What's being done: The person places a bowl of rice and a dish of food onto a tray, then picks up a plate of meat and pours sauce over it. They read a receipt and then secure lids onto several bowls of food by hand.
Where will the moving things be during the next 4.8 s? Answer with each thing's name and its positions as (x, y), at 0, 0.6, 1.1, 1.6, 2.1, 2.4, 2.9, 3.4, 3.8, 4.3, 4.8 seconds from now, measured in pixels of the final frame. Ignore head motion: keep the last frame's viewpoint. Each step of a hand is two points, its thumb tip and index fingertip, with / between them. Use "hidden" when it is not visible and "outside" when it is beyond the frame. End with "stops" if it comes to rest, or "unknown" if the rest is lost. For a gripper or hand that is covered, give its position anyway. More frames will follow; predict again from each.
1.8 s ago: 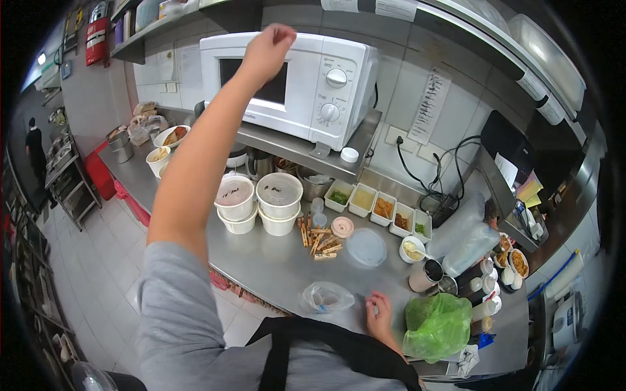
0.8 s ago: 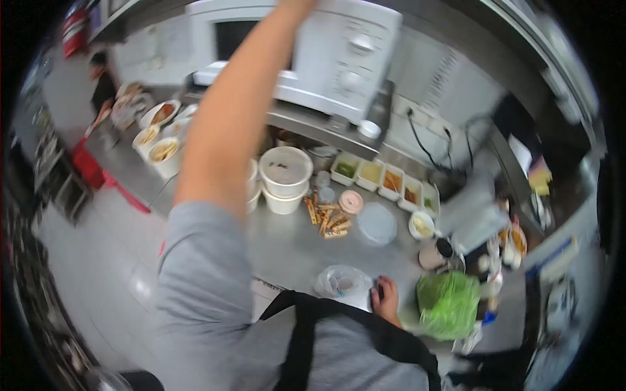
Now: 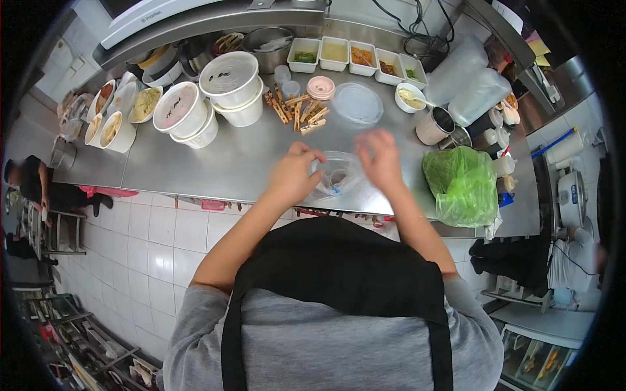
clear plastic lid: (357, 105) (368, 90) (241, 141) (311, 79) (303, 91) (306, 103) (273, 118) (271, 160) stops
clear plastic lid: hidden hidden (367, 93) (357, 81) (319, 87) (319, 96) (275, 119) (270, 162) stops
clear plastic lid: hidden hidden hidden hidden (367, 99) (369, 94) (372, 104) (419, 35) hidden hidden hidden
clear plastic bag: (335, 176) (342, 157) stops
bamboo steamer of meat on white plate: hidden hidden hidden (152, 164) (152, 164) (152, 164) (152, 164) (152, 164) (155, 162) (154, 176) (156, 185)
left hand: (318, 176)/(319, 160) (330, 169)/(300, 133) (231, 158)/(216, 121) (343, 102)/(322, 89) (308, 104)/(294, 107) (301, 112)/(286, 119) (250, 134)/(245, 135) (225, 171)/(206, 163) (154, 193)/(156, 190) (154, 205)/(148, 199) (147, 177)/(149, 173)
right hand: (360, 149)/(357, 139) (380, 110)/(383, 105) (365, 118)/(366, 112) (368, 113)/(377, 108) (364, 116)/(366, 111) (370, 119)/(371, 115) (381, 124)/(382, 119) (438, 67)/(435, 67) unknown

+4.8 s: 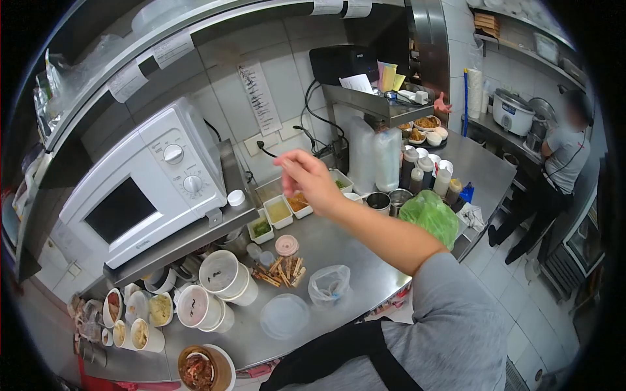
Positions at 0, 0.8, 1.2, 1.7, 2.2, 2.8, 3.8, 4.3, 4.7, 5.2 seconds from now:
bamboo steamer of meat on white plate: (205, 369) (351, 286) (423, 209) (430, 186) (421, 185) (422, 185) (430, 179) (482, 127) (482, 140) (467, 144)
green plastic bag: (430, 218) (429, 228) (428, 235) stops
metal sauce spoon: hidden hidden hidden hidden (440, 197) (440, 168) (441, 179) hidden hidden hidden
left hand: (193, 366)/(192, 363) (312, 316)/(313, 307) (374, 237)/(370, 232) (378, 209)/(378, 208) (371, 206)/(370, 206) (372, 207)/(373, 206) (378, 198)/(380, 197) (443, 142)/(446, 146) (456, 130)/(454, 138) (443, 148)/(436, 153)
right hand: (285, 158)/(277, 161) (445, 215)/(439, 212) (450, 206)/(448, 197) (437, 190)/(439, 190) (443, 191)/(444, 199) (455, 171)/(456, 175) (443, 175)/(442, 176) (482, 150)/(473, 152) (491, 157)/(484, 156) (475, 160)/(469, 160)

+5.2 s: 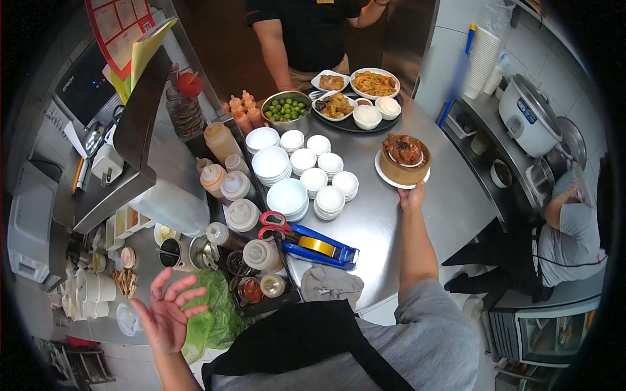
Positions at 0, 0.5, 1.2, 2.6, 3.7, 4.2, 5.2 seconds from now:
clear plastic bag: (135, 318) (135, 318) (135, 318) (135, 321) (135, 322) (116, 311) (124, 300)
bamboo steamer of meat on white plate: (404, 160) (395, 145) hidden hidden hidden hidden hidden
left hand: (131, 299)/(168, 268) (109, 340)/(129, 302) (105, 371)/(110, 350) (93, 279)/(91, 273) (113, 329)/(114, 327) (99, 320)/(98, 319) (81, 328)/(85, 329)
right hand: (423, 180)/(415, 173) (410, 140)/(407, 134) unknown

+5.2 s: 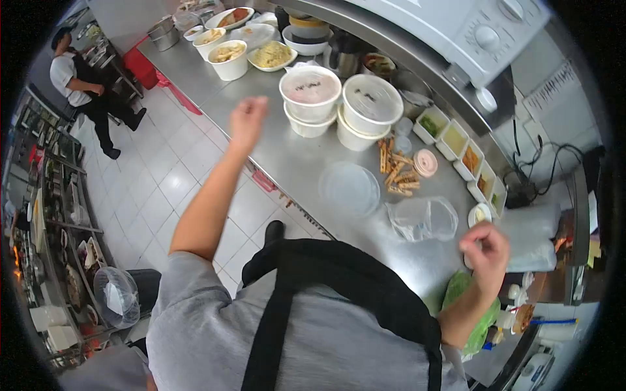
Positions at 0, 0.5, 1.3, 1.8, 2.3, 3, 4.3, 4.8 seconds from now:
clear plastic lid: (349, 190) (349, 190) (341, 208) (376, 225) (343, 196) (359, 200) (345, 233) (347, 232)
white paper tub of fried food: (229, 60) (233, 61) (236, 121) (338, 203) (346, 196) (346, 196) (345, 224) (345, 227)
white paper tub of fried food: (209, 42) (208, 38) (206, 93) (299, 152) (302, 147) stops
left hand: (264, 102)/(262, 109) (215, 52)/(208, 41) (218, 106)/(214, 102) (317, 174)/(313, 170) (328, 209)/(346, 166) (351, 233)/(373, 176) (356, 203)/(360, 199) (341, 205)/(352, 197)
right hand: (458, 241)/(464, 233) (281, 155)/(284, 143) (325, 233)/(333, 214) (400, 241)/(406, 229) (343, 230)/(336, 206) (386, 196)/(386, 188) (369, 214)/(367, 206) (372, 221)/(372, 209)

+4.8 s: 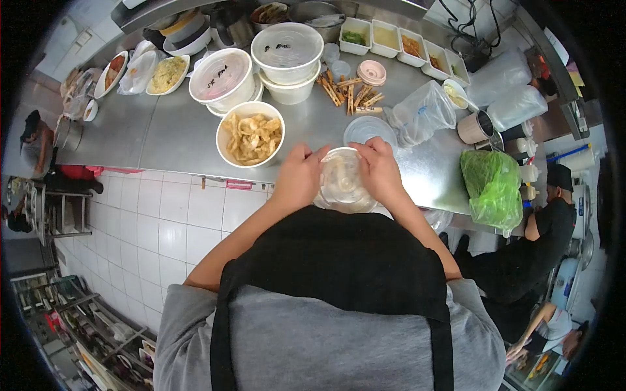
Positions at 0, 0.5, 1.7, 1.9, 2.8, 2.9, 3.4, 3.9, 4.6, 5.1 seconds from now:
clear plastic lid: (343, 181) (345, 171) (342, 175) (341, 173) (340, 174) (339, 173) (340, 173) (343, 156) (346, 150) (346, 151)
white paper tub of fried food: (343, 186) (345, 176) (345, 177) (344, 175) (344, 176) (344, 177) (345, 175) (344, 162) (352, 161) (351, 163)
left hand: (323, 162)/(328, 148) (319, 156)/(314, 146) (328, 146)/(327, 143) (327, 145)/(323, 141) (334, 140)/(332, 133) (336, 138)/(336, 128) (330, 144)/(332, 136) (323, 130)/(320, 128) (317, 174)/(324, 167) (319, 176)/(324, 168)
right hand: (360, 157)/(353, 146) (364, 144)/(361, 139) (362, 153)/(355, 144) (361, 153)/(354, 142) (360, 153)/(354, 137) (360, 153)/(354, 136) (363, 154)/(356, 138) (364, 134)/(357, 119) (354, 189)/(360, 178) (352, 188)/(358, 179)

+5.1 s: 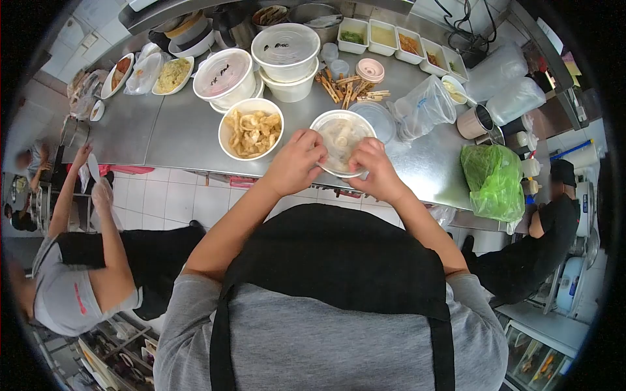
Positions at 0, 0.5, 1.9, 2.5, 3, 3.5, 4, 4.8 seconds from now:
clear plastic lid: (342, 143) (344, 143) (343, 138) (341, 135) (342, 133) stops
white paper tub of fried food: (342, 148) (344, 147) (343, 143) (342, 140) (342, 138) stops
left hand: (316, 168)/(321, 159) (317, 169)/(321, 159) (319, 167)/(319, 159) (332, 174)/(331, 162) (327, 166)/(328, 155) stops
right hand: (349, 179)/(355, 170) (345, 179)/(350, 170) (355, 176)/(357, 165) (354, 172)/(356, 165) (357, 173)/(355, 162) (360, 167)/(362, 158) (356, 161)/(357, 154) (361, 166)/(361, 155)

